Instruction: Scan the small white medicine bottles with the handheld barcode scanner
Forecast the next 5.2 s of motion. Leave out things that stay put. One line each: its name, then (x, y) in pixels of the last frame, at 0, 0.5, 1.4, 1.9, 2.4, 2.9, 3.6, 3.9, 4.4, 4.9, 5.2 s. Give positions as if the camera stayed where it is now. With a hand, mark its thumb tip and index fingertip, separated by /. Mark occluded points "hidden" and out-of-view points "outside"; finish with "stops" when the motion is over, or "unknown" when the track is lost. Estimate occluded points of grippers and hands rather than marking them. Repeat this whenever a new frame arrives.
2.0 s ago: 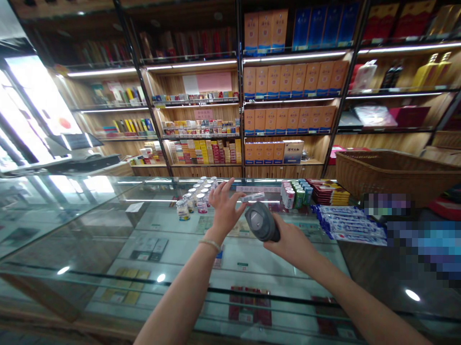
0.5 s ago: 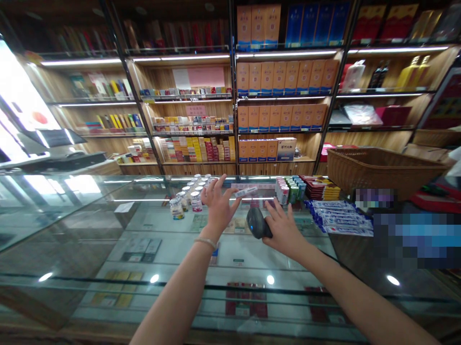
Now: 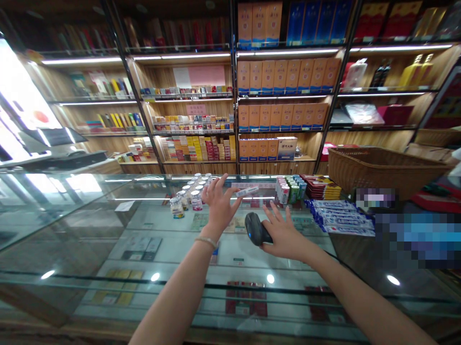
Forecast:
slim pink and white box: (246, 192) (253, 194) (254, 193) (246, 193) (236, 194) (225, 197) (217, 200) (217, 199) (219, 198) (219, 196) (218, 194)
left hand: (239, 196)/(238, 192) (246, 199)/(245, 194) (250, 203)/(248, 200) (250, 202)/(241, 195) (239, 197)/(233, 195) (228, 201)/(223, 199) (219, 206)/(215, 202) (214, 204)/(214, 197) (214, 203)/(216, 195) (213, 204)/(216, 191) (213, 204)/(216, 189)
right hand: (260, 246)/(260, 227) (268, 209)/(270, 194) (260, 190)/(260, 189) (249, 186)/(253, 188) (239, 189)/(241, 186) (228, 193)/(230, 191) (217, 196)/(220, 195) (218, 196)/(220, 196) (219, 197)/(223, 196) (218, 193)/(222, 192) (218, 190)/(221, 191)

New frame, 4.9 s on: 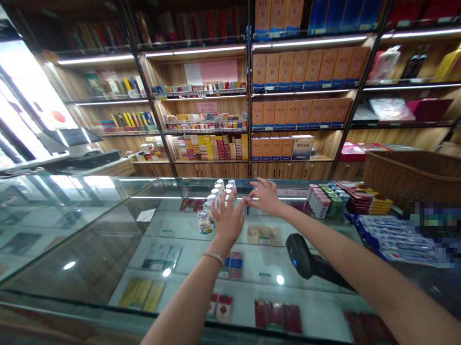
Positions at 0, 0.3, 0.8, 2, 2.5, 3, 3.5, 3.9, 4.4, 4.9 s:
slim pink and white box: (247, 205) (246, 202) (246, 203) (243, 197) (243, 193) (242, 191) stops
left hand: (242, 215)/(246, 200) (242, 214)/(246, 198) (243, 214)/(245, 196) (242, 213)/(242, 197) (241, 213)/(240, 197) (241, 213)/(240, 198) (241, 213)/(240, 196) (244, 211)/(240, 195) (248, 208)/(245, 191) (262, 206)/(258, 190)
right hand: (246, 201)/(250, 200) (246, 198)/(249, 198) (249, 205)/(248, 195) (244, 202)/(244, 191) (244, 198)/(243, 188) (243, 197)/(242, 186) (245, 200)/(241, 183) (248, 204)/(243, 185) (260, 200)/(255, 181) (275, 204)/(270, 183)

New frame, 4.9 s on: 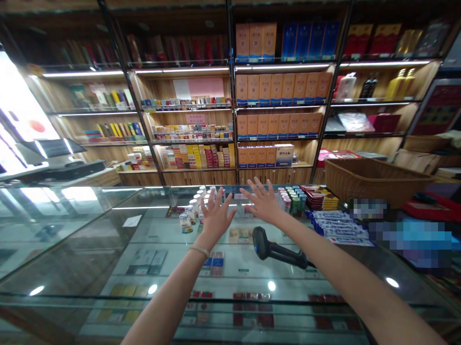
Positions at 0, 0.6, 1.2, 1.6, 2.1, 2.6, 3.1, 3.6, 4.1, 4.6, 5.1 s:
slim pink and white box: hidden hidden hidden (286, 204) (286, 204) (287, 204) (288, 204) (286, 205) (284, 208) (278, 205) (273, 201)
left hand: (234, 209)/(231, 195) (249, 209)/(246, 196) (259, 207)/(255, 194) (262, 207)/(259, 194) (284, 207)/(283, 193) (285, 207)/(286, 197) (284, 203)/(287, 201) (281, 206)/(282, 205) (280, 211)/(281, 211) (277, 208)/(277, 204) (268, 205)/(267, 203)
right hand: (245, 206)/(241, 190) (265, 206)/(263, 189) (281, 205)/(282, 187) (287, 208)/(289, 191) (290, 209)/(290, 192) (292, 208)/(289, 195) (292, 205)/(291, 202) (289, 207)/(287, 204) (288, 211)/(286, 209) (283, 205)/(283, 205) (284, 200)/(283, 201)

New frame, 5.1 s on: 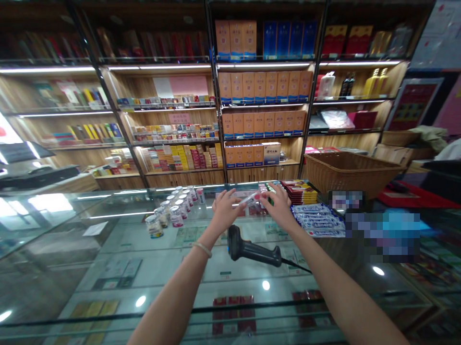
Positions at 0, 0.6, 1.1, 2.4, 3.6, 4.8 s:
black handheld barcode scanner: (249, 249) (249, 249) (249, 249) (256, 212) (238, 227) (242, 243)
slim pink and white box: (249, 199) (244, 208) (245, 204) (223, 206) stops
left hand: (244, 204)/(244, 202) (235, 205)/(236, 211) (238, 215)/(237, 197) (217, 211)/(215, 207) stops
right hand: (260, 198)/(260, 199) (253, 211)/(252, 204) (255, 207)/(254, 202) (256, 226)/(254, 218) (242, 245)/(238, 226) (246, 258)/(244, 239)

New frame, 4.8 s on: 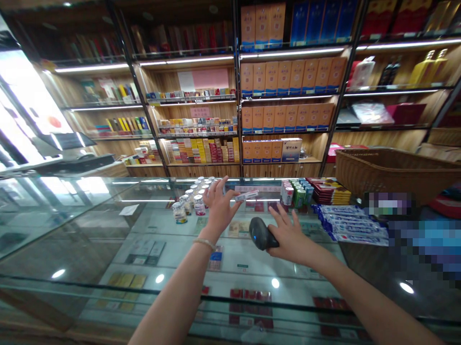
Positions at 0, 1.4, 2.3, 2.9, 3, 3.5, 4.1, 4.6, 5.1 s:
black handheld barcode scanner: (264, 236) (270, 250) stops
slim pink and white box: (246, 196) (265, 202) (243, 196) (223, 195) (222, 195) stops
left hand: (240, 199)/(238, 196) (260, 208)/(256, 204) (244, 205)/(240, 201) (223, 202)/(221, 199) (221, 202)/(219, 197) (209, 200)/(214, 191) (211, 203)/(216, 193) (215, 206)/(216, 193) (214, 205)/(215, 192)
right hand: (269, 252)/(267, 232) (278, 204)/(276, 200) (248, 194)/(250, 192) (227, 192)/(230, 193) (226, 191)/(229, 193) (221, 193)/(223, 194) (219, 194)/(221, 192) (222, 206)/(222, 192) (221, 204)/(221, 192)

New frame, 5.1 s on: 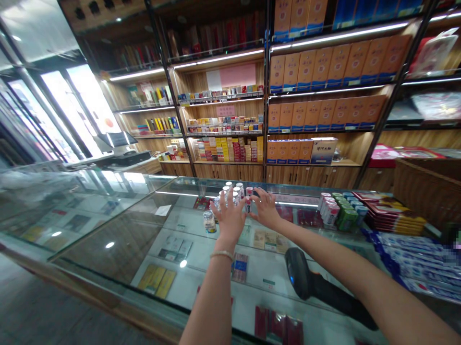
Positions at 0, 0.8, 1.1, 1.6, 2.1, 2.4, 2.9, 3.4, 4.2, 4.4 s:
left hand: (244, 214)/(246, 200) (243, 214)/(244, 200) (244, 214)/(245, 200) (244, 214)/(245, 200) (245, 214)/(245, 200) (246, 212)/(245, 196) (254, 211)/(251, 193) (272, 215)/(271, 199) (285, 215)/(284, 201) (289, 213)/(288, 198)
right hand: (250, 212)/(250, 199) (251, 205)/(250, 193) (251, 204)/(250, 193) (252, 204)/(250, 192) (251, 204)/(250, 191) (252, 208)/(249, 190) (263, 209)/(260, 192) (289, 215)/(286, 196) (328, 214)/(330, 194) (332, 213)/(336, 192)

